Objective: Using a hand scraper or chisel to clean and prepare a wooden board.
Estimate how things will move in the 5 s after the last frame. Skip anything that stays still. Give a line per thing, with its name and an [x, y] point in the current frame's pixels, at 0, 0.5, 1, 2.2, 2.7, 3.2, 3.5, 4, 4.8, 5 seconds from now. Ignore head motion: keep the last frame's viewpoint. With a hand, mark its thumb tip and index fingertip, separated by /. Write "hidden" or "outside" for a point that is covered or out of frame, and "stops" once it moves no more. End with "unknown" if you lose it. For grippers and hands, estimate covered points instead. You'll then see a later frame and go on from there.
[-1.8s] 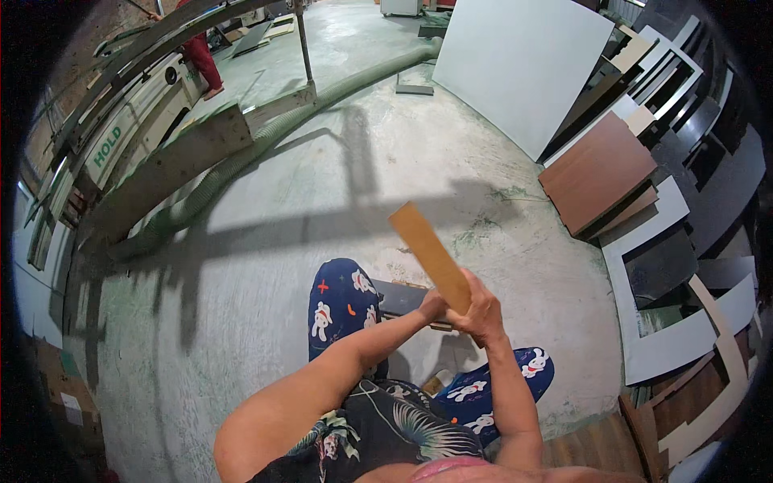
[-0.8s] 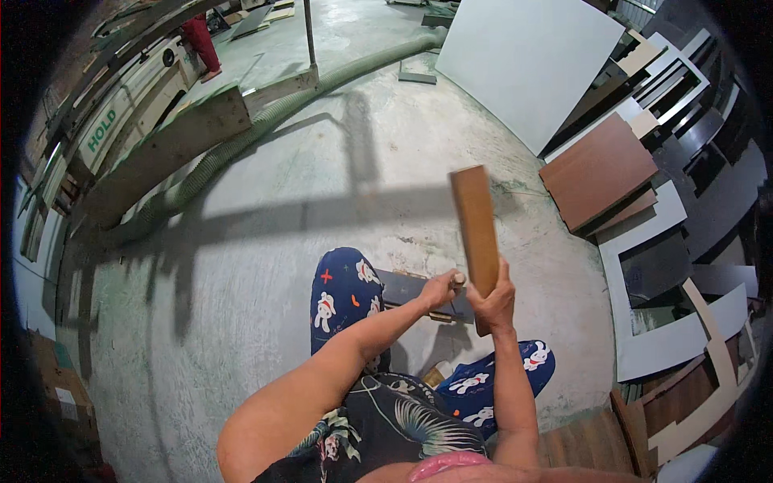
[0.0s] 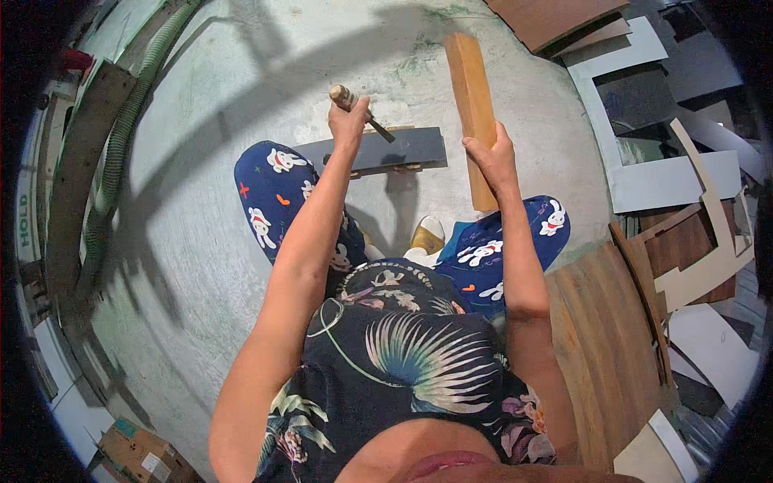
long wooden block: [475, 118] [492, 123] [486, 121] [365, 95] [423, 88] [467, 130] [476, 152] [471, 159] [471, 151] [448, 118]
wooden-handled chisel: [355, 109] [367, 126] [364, 128] [371, 126] [368, 122] [371, 122] [372, 122] stops
left hand: [365, 98]/[357, 99] [377, 116]/[369, 118] [370, 116]/[365, 122] [387, 116]/[374, 114] [384, 116]/[372, 116] [386, 117]/[375, 118] [386, 118]/[376, 120] [387, 116]/[375, 118] stops
right hand: [466, 141]/[480, 123] [482, 140]/[494, 128] [477, 139]/[492, 124] [415, 155]/[409, 83] [440, 134]/[440, 69] [464, 149]/[483, 114] [465, 158]/[482, 146] [462, 163]/[479, 152] [464, 162]/[482, 143] [450, 144]/[464, 103]

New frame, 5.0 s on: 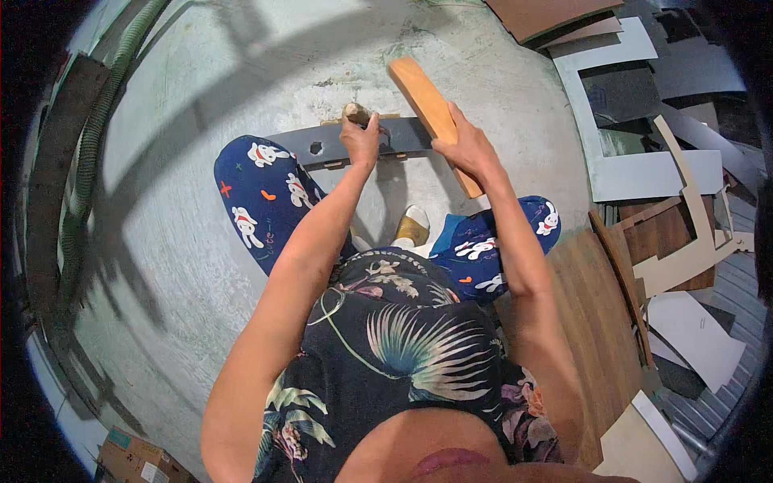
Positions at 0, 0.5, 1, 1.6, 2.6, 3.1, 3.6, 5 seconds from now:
long wooden block: [435, 118] [381, 123] [464, 133] [453, 164] [447, 159] [447, 160] [449, 160] [415, 108]
left hand: [374, 114]/[356, 111] [379, 117]/[368, 108] [375, 116]/[358, 113] [373, 115]/[357, 115] [369, 116]/[352, 113] [371, 117]/[357, 117] [371, 118]/[359, 119] [376, 118]/[368, 123]
right hand: [437, 145]/[452, 103] [402, 154]/[389, 104] [455, 140]/[467, 125] [441, 168]/[459, 154] [437, 166]/[456, 149] [436, 168]/[457, 150] [438, 168]/[458, 150] [430, 143]/[433, 97]

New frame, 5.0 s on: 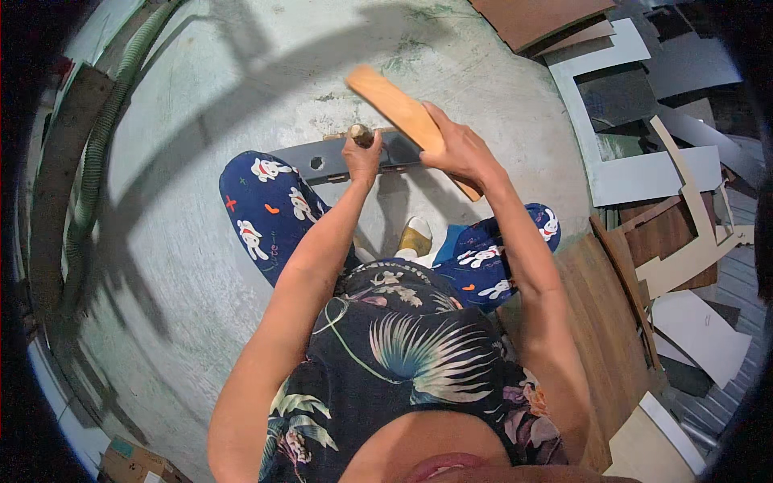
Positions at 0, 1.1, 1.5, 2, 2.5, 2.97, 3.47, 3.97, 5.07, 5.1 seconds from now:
long wooden block: [413, 122] [464, 167] [455, 172] [454, 174] [453, 174] [453, 174] [459, 160] [351, 121] [455, 172] [454, 172]
right hand: [428, 156]/[430, 111] [453, 171]/[465, 161] [444, 179]/[459, 169] [443, 179]/[461, 167] [443, 179]/[460, 166] [442, 180]/[460, 165] [448, 169]/[466, 155] [406, 172]/[392, 102] [445, 177]/[459, 166] [444, 177]/[458, 166]

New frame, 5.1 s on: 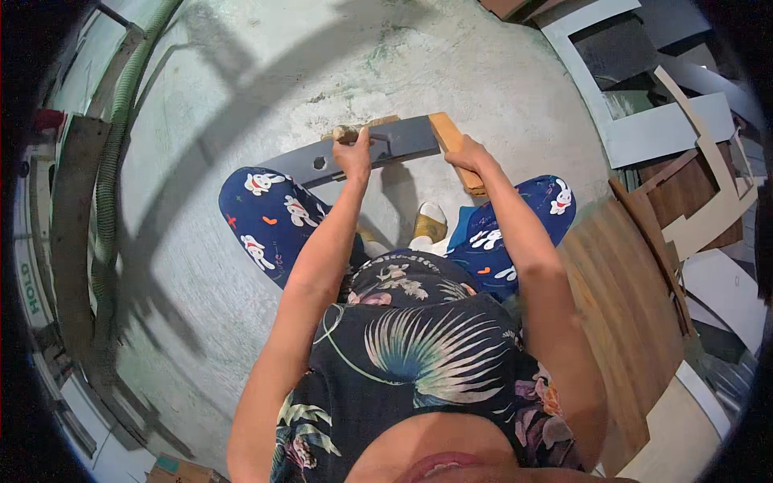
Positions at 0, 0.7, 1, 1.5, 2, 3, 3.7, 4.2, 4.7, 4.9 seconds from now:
long wooden block: [458, 151] [457, 152] [459, 152] [455, 131] [326, 120] [462, 157] [463, 110] [544, 85] [568, 137] [541, 98]
right hand: [448, 158]/[462, 145] [447, 160]/[463, 144] [448, 159]/[465, 141] [448, 144]/[460, 120] [393, 156]/[351, 93] [451, 161]/[466, 151] [450, 125]/[473, 105] [541, 79]/[549, 85] [583, 120]/[569, 117] [547, 94]/[543, 95]

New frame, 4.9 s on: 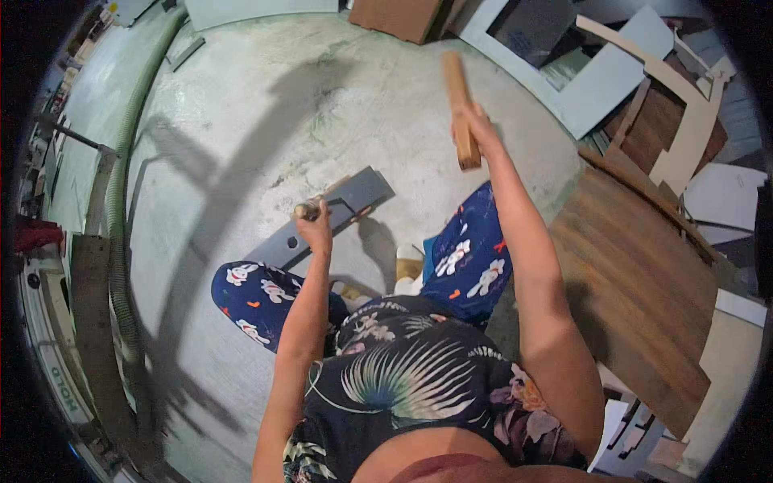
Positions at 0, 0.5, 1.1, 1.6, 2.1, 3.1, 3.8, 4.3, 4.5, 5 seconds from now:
long wooden block: [461, 110] [422, 170] [423, 175] [361, 137] [332, 167] [366, 149] [382, 116] [393, 119] [396, 121] [382, 123]
wooden-handled chisel: [310, 213] [310, 212] [313, 213] [333, 202] [324, 200] [320, 205] [291, 208] [283, 212] [285, 205] [297, 180]
left hand: [326, 199]/[321, 202] [321, 202]/[319, 210] [326, 204]/[317, 206] [343, 196]/[332, 197] [333, 197]/[321, 196] [329, 197]/[313, 203] [298, 201]/[284, 205] [287, 202]/[274, 208] [289, 197]/[277, 202] [301, 175]/[286, 172]
right hand: [463, 103]/[463, 105] [422, 183]/[429, 169] [422, 188]/[427, 170] [384, 164]/[373, 123] [360, 182]/[358, 154] [381, 165]/[384, 148] [382, 143]/[394, 130] [390, 144]/[403, 131] [397, 142]/[408, 131] [385, 150]/[397, 136]

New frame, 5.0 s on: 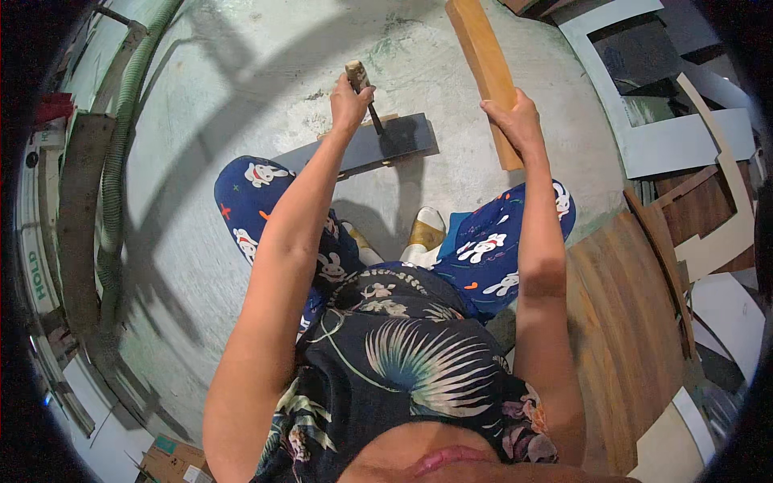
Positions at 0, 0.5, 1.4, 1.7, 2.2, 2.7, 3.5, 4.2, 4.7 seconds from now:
long wooden block: [492, 77] [481, 82] [480, 83] [476, 81] [444, 53] [427, 54] [450, 189] [441, 176] [437, 172]
wooden-handled chisel: [364, 92] [364, 88] [371, 90] [371, 89] [376, 85] [376, 83] [375, 96] [369, 96] [351, 94]
left hand: [371, 89]/[354, 79] [372, 89]/[357, 80] [379, 90]/[363, 78] [380, 89]/[364, 77] [384, 86]/[367, 74] [385, 83]/[371, 73] [381, 96]/[367, 84] [375, 99]/[363, 84] [359, 94]/[347, 84]
right hand: [484, 105]/[498, 98] [478, 110]/[491, 100] [478, 110]/[492, 101] [476, 108]/[489, 99] [437, 84]/[464, 32] [422, 88]/[439, 35] [461, 210]/[458, 181] [450, 192]/[452, 173] [447, 191]/[447, 165]

